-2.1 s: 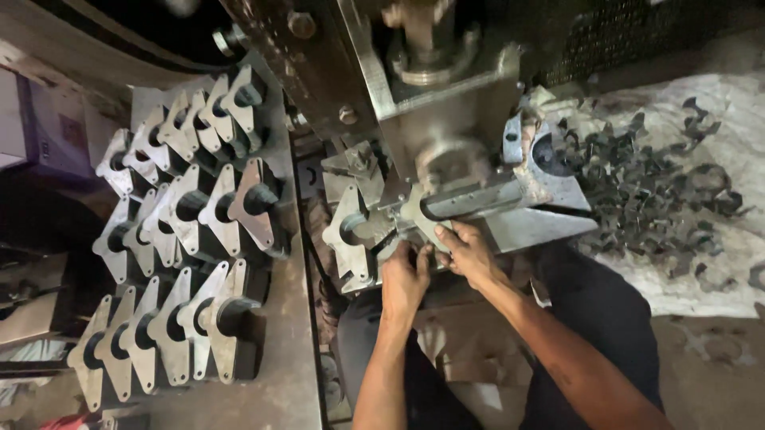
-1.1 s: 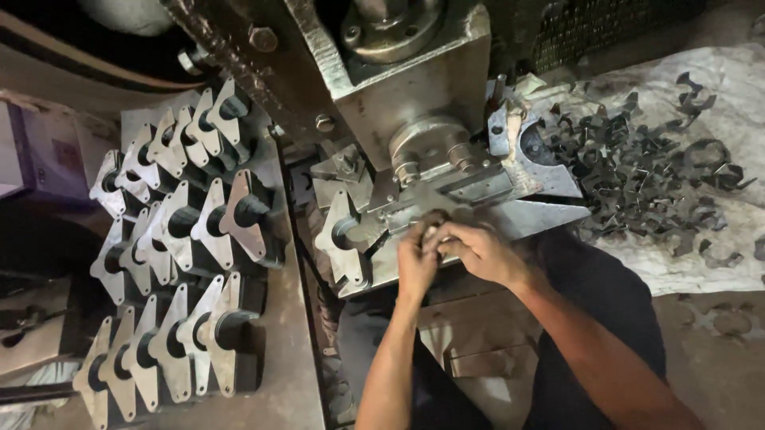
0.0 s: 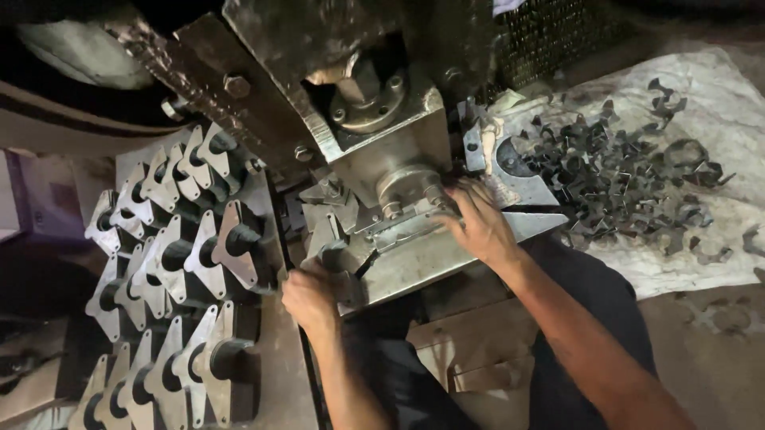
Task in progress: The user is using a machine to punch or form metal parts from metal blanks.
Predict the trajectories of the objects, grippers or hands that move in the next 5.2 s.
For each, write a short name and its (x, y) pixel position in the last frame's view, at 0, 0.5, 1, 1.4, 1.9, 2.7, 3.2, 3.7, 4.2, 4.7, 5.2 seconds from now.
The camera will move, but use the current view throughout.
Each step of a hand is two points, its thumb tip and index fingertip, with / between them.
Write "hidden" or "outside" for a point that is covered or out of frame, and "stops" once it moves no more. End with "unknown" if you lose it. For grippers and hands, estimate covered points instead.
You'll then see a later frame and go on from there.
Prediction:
notched steel bracket blank: (421, 211) (525, 154) hidden hidden hidden hidden hidden hidden hidden hidden hidden
notched steel bracket blank: (323, 257) (396, 249) (392, 238) (390, 234) (415, 229) (420, 213) (422, 215) (432, 213) hidden hidden hidden
notched steel bracket blank: hidden (318, 268) (318, 268) (318, 268) (318, 268) (318, 268) (327, 251) (332, 269) (390, 242) stops
left hand: (316, 259)/(304, 278) (390, 250)/(390, 261) (382, 230)/(381, 248) (400, 268)/(393, 275) (406, 251)/(393, 235) (412, 267)/(415, 263) (320, 263)/(305, 270) (330, 275)/(324, 281) (384, 238)/(384, 252) (384, 236)/(387, 249) (402, 273)/(391, 276)
right hand: (435, 220)/(446, 187) (512, 169)/(493, 181) (411, 250)/(403, 252) (411, 247)/(405, 248) (436, 226)/(428, 242) (443, 234)/(425, 231) (447, 233)/(428, 232) (458, 214)/(452, 193) (526, 175)/(497, 185) (414, 252)/(407, 258) (414, 242)/(411, 254)

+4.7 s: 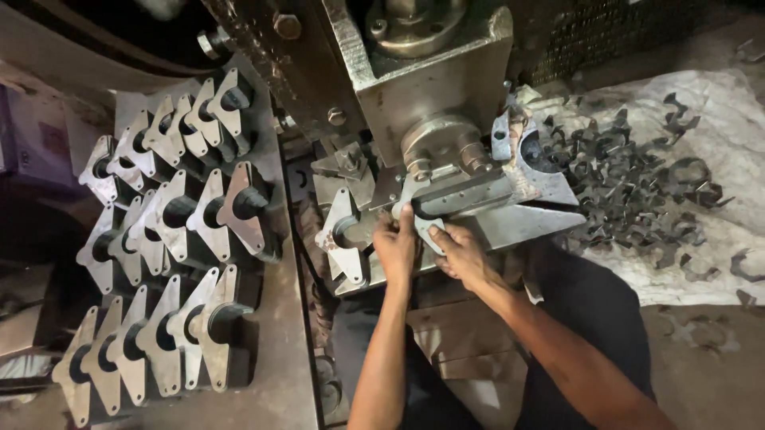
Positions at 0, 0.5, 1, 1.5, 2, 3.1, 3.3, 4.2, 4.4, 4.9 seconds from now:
notched steel bracket blank: (412, 215) (409, 218) (429, 201) (443, 192) (437, 192) (459, 179) (538, 135) hidden hidden hidden
notched steel bracket blank: (332, 239) (332, 239) (332, 239) (332, 239) (332, 239) (408, 240) (407, 227) (406, 211) (406, 216) (423, 211)
left hand: (405, 210)/(407, 224) (419, 250)/(407, 251) (411, 232)/(411, 209) (432, 229)/(440, 227) (423, 244)/(429, 236) (396, 244)/(394, 253) (406, 219)/(405, 231) (414, 247)/(407, 256) (413, 250)/(406, 251) (410, 226)/(411, 213)
right hand: (433, 231)/(425, 236) (435, 220)/(429, 232) (471, 199)/(456, 198) (447, 229)/(439, 230) (452, 217)/(435, 215) (481, 189)/(478, 175) (559, 154)/(535, 156) (430, 225)/(419, 232) (429, 224)/(422, 236) (462, 208)/(449, 208)

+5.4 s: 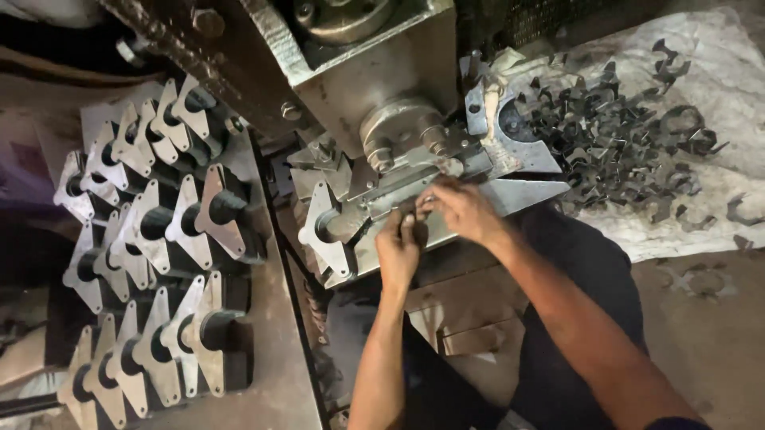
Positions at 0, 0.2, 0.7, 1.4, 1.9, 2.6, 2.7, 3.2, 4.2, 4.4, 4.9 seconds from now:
notched steel bracket blank: (416, 179) (416, 174) (422, 173) (497, 108) hidden hidden hidden hidden hidden hidden hidden
notched steel bracket blank: (316, 233) (316, 233) (320, 218) (391, 220) (386, 196) (385, 204) (387, 204) (400, 192) (421, 173) (422, 175) (446, 157)
notched steel bracket blank: hidden hidden hidden (305, 232) (305, 232) (305, 232) (305, 232) (305, 232) (318, 220) (316, 220) (382, 239)
left hand: (409, 216)/(419, 210) (403, 226)/(408, 226) (316, 224)/(300, 239) (384, 218)/(387, 228) (380, 184)/(385, 197) (403, 242)/(398, 241) (402, 240)/(390, 234) (380, 201)/(378, 194) (316, 223)/(295, 231) (315, 228)/(305, 249) (370, 238)/(371, 246)
right hand: (444, 204)/(423, 202) (444, 194)/(427, 191) (442, 195)/(428, 189) (521, 125)/(507, 128) (417, 208)/(410, 217) (412, 203)/(408, 217) (422, 194)/(410, 216) (445, 177)/(431, 179) (454, 196)/(426, 191) (447, 195)/(431, 174) (464, 164)/(456, 150)

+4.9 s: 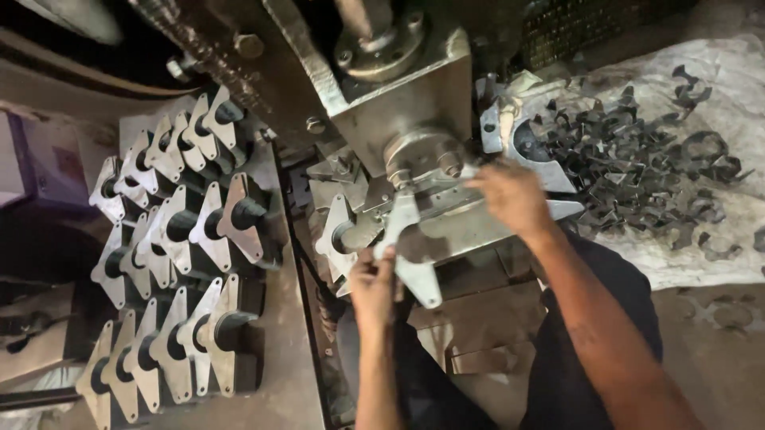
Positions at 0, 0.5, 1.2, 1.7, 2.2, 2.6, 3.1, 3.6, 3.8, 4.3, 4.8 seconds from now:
notched steel bracket blank: (402, 248) (402, 212) (400, 213) (422, 200) (434, 190) (444, 187) (447, 190) (472, 165) (556, 136) hidden hidden
notched steel bracket blank: (332, 244) (332, 244) (332, 244) (332, 244) (332, 244) (332, 244) (333, 229) (378, 255) (410, 234) (407, 210) (401, 206)
left hand: (389, 249)/(389, 256) (396, 205)/(395, 224) (412, 249)/(404, 252) (418, 223)/(408, 196) (429, 219)/(436, 228) (420, 239)/(425, 240) (333, 235)/(320, 251) (368, 253)/(364, 254) (398, 230)/(399, 241) (394, 202)/(397, 219) (398, 243)/(393, 252)
right hand: (482, 182)/(475, 169) (440, 222)/(430, 230) (427, 226)/(422, 238) (458, 201)/(448, 204) (452, 222)/(438, 218) (465, 212)/(442, 206) (452, 210)/(447, 188) (492, 178)/(485, 170) (542, 147)/(511, 160) (426, 226)/(422, 235) (423, 223)/(418, 232)

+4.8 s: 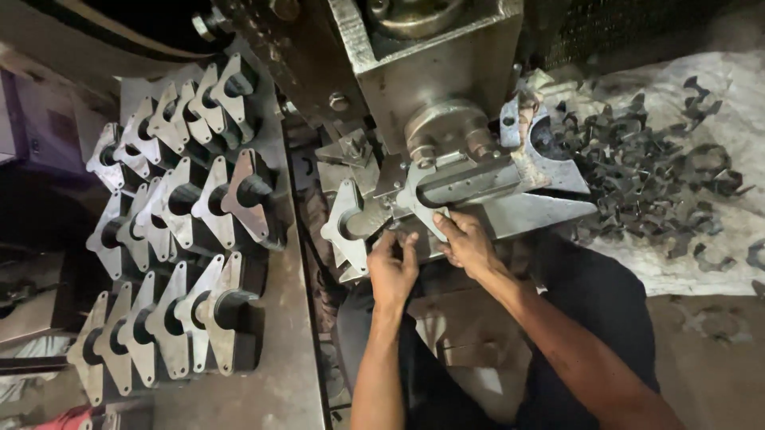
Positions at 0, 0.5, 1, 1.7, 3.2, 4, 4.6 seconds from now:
notched steel bracket blank: (414, 201) (413, 209) (429, 205) (450, 190) (442, 200) hidden hidden
notched steel bracket blank: (338, 228) (338, 228) (338, 228) (338, 228) (371, 251) (415, 215) (411, 215)
left hand: (411, 238)/(405, 246) (420, 244)/(410, 228) (405, 217)/(407, 199) (423, 242)/(425, 239) (363, 251)/(363, 257) (409, 203)/(410, 219) (417, 248)/(406, 257)
right hand: (437, 219)/(431, 228) (440, 211)/(434, 224) (481, 195)/(466, 190) (465, 217)/(453, 212) (462, 206)/(477, 176) (443, 228)/(436, 239) (434, 226)/(428, 238)

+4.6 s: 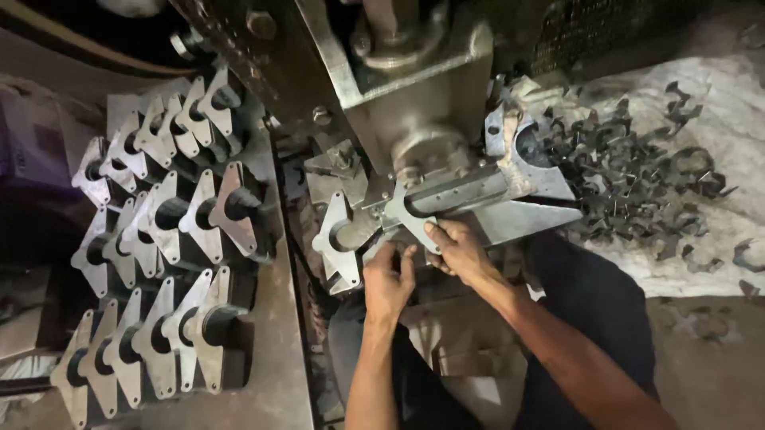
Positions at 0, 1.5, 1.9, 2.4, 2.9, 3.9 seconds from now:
notched steel bracket blank: (403, 215) (432, 191) (437, 197) (460, 184) (504, 180) (603, 173)
notched steel bracket blank: (330, 241) (330, 241) (334, 233) (364, 255) (405, 220) (422, 205)
left hand: (410, 247)/(400, 257) (393, 242)/(397, 237) (329, 236)/(314, 251) (351, 248)/(345, 256) (397, 205)/(395, 221) (415, 251)/(399, 235)
right hand: (427, 225)/(421, 237) (456, 216)/(444, 208) (453, 216)/(443, 203) (491, 188)/(480, 179) (434, 227)/(429, 238) (454, 201)/(429, 233)

